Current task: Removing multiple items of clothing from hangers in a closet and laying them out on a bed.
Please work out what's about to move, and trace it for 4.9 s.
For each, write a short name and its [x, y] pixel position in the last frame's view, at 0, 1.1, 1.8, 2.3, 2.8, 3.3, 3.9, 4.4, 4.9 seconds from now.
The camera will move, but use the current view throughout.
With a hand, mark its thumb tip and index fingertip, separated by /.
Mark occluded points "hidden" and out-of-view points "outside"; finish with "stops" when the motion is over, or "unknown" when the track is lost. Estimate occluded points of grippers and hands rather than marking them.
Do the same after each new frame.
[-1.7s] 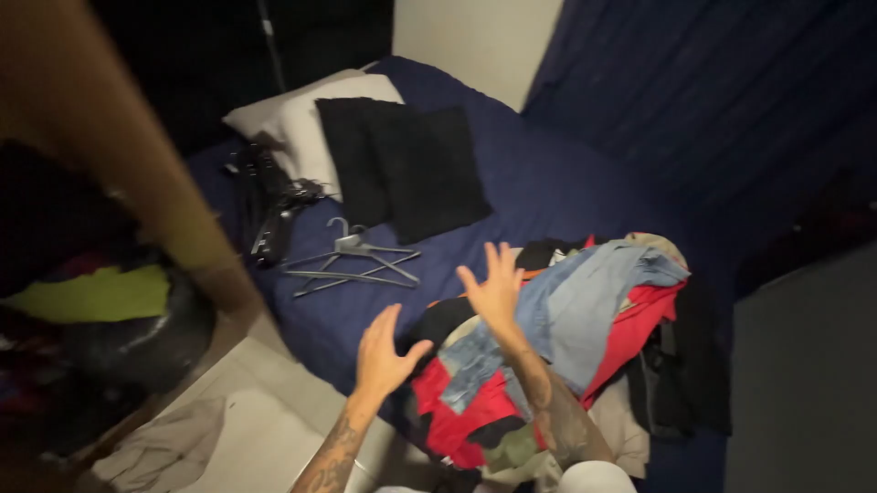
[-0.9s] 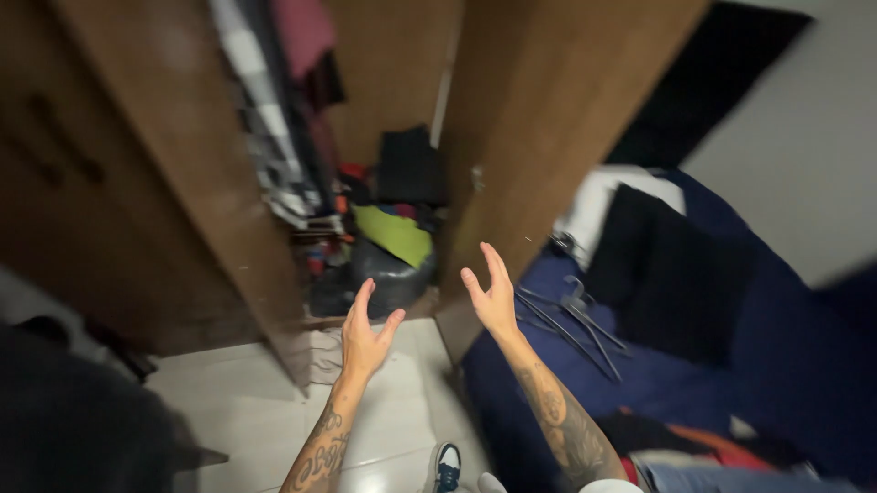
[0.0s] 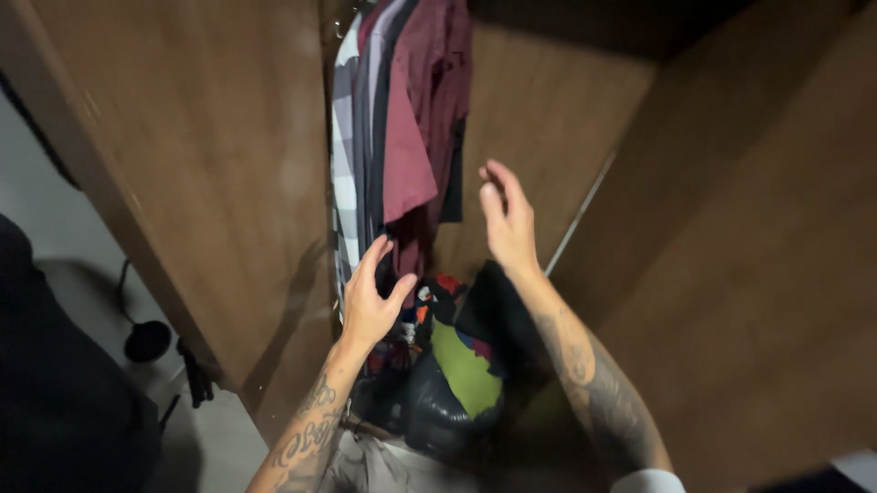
maroon shirt: [422, 123] [430, 113] [476, 294] outside outside outside outside hidden hidden
black triangular hanger: hidden outside [534, 177] outside outside outside hidden hidden hidden
left hand: [414, 277]/[383, 236] [382, 210]/[374, 183] [454, 209]/[451, 151] outside outside outside outside unknown
right hand: [488, 187]/[490, 162] [450, 38]/[459, 13] [565, 332]/[559, 269] outside outside outside unknown

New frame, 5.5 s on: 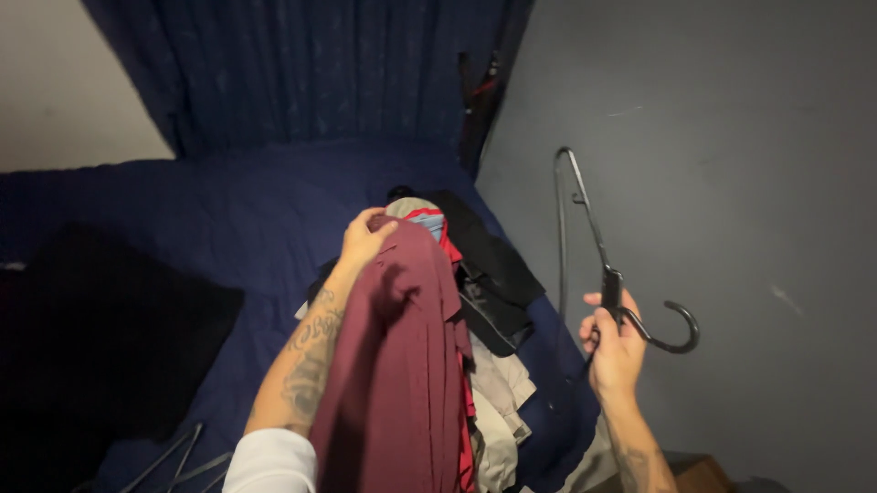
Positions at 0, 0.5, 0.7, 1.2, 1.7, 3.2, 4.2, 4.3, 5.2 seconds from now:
maroon shirt: [393, 356] [368, 312] stops
black triangular hanger: [607, 292] [439, 332] [316, 381] outside outside hidden hidden hidden hidden
left hand: [400, 223]/[386, 210] [336, 338]/[322, 303] [278, 440]/[249, 400] outside outside outside unknown
right hand: [599, 307]/[606, 287] [451, 336]/[453, 319] [335, 381]/[335, 363] outside outside outside unknown

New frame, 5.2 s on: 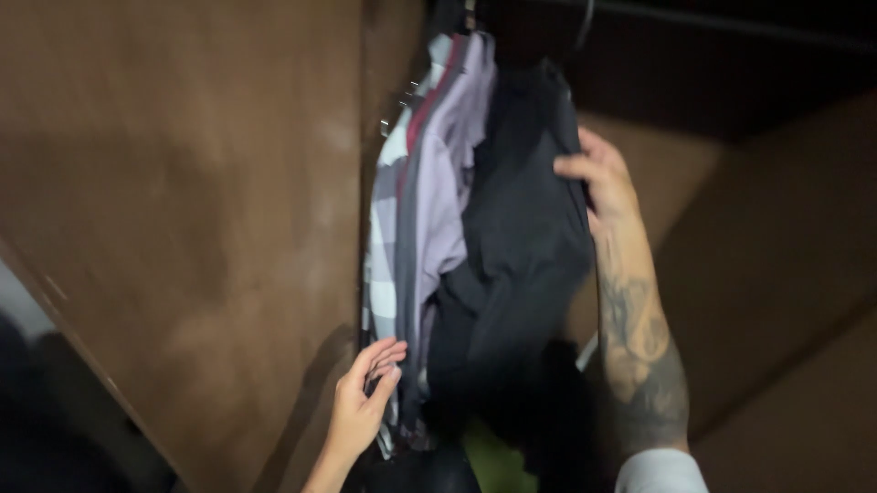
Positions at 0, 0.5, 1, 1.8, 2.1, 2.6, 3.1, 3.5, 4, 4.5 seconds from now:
black shirt: [514, 253] outside outside outside outside outside outside outside outside hidden
dark gray triangular hanger: [565, 71] [608, 427] outside outside hidden outside outside outside stops
left hand: [395, 370]/[393, 341] [509, 451]/[508, 396] outside outside outside outside outside outside outside unknown
right hand: [552, 169]/[549, 131] outside outside unknown

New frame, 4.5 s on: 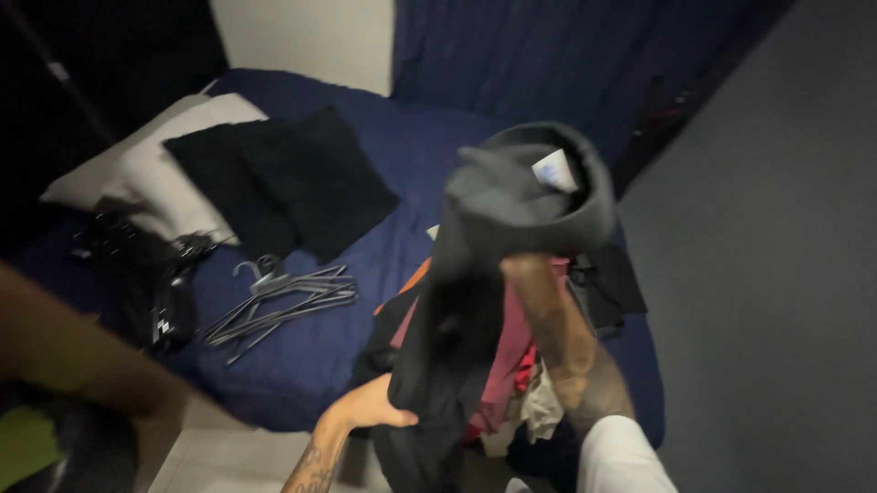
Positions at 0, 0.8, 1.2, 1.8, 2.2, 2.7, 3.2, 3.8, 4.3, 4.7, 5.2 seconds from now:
black shirt: [466, 294] [505, 291] [500, 298] stops
left hand: [416, 421]/[425, 392] [455, 325]/[436, 316] [408, 307]/[389, 291] outside outside unknown
right hand: [489, 221]/[492, 206] [566, 192]/[573, 188] [491, 177]/[488, 165] [223, 336]/[206, 315] outside outside unknown

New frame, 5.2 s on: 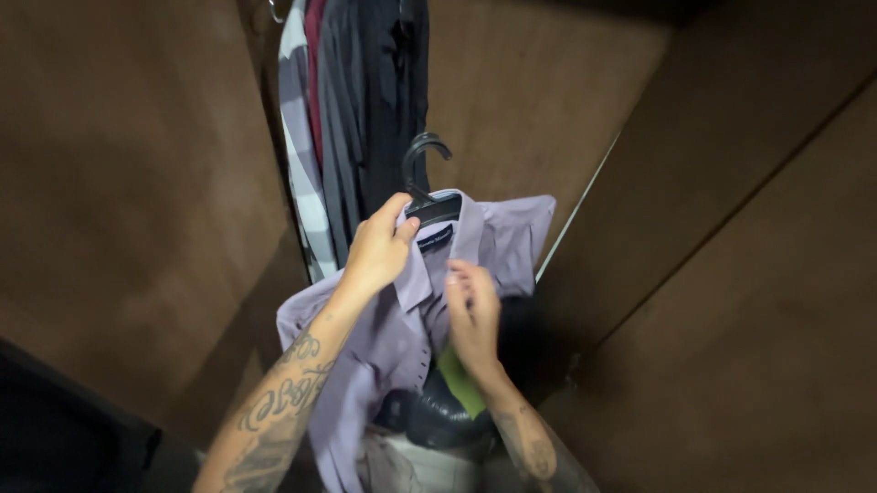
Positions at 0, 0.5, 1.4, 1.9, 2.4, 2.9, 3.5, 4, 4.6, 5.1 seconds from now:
lilac button-up shirt: [404, 308] [440, 361] outside outside hidden hidden hidden hidden outside outside
gray barless plastic hanger: [432, 210] [481, 273] outside outside hidden hidden hidden hidden hidden hidden
left hand: [415, 221]/[416, 201] [476, 280]/[464, 271] outside outside unknown
right hand: [452, 278]/[451, 263] [566, 312]/[559, 314] outside outside unknown

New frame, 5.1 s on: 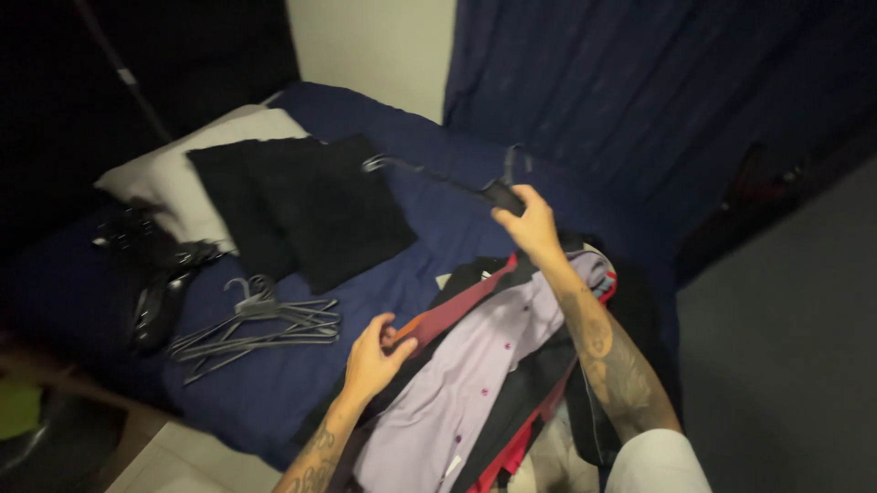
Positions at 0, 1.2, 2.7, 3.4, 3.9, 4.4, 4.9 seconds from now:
gray barless plastic hanger: [503, 196] [221, 315] [244, 299] [181, 327] [181, 327] hidden hidden
left hand: [414, 343]/[393, 319] [180, 366]/[189, 345] [198, 321]/[192, 301] [31, 410]/[14, 381] outside outside outside
right hand: [497, 210]/[507, 191] [240, 332]/[230, 295] [260, 312]/[266, 296] [97, 336]/[93, 319] outside outside outside

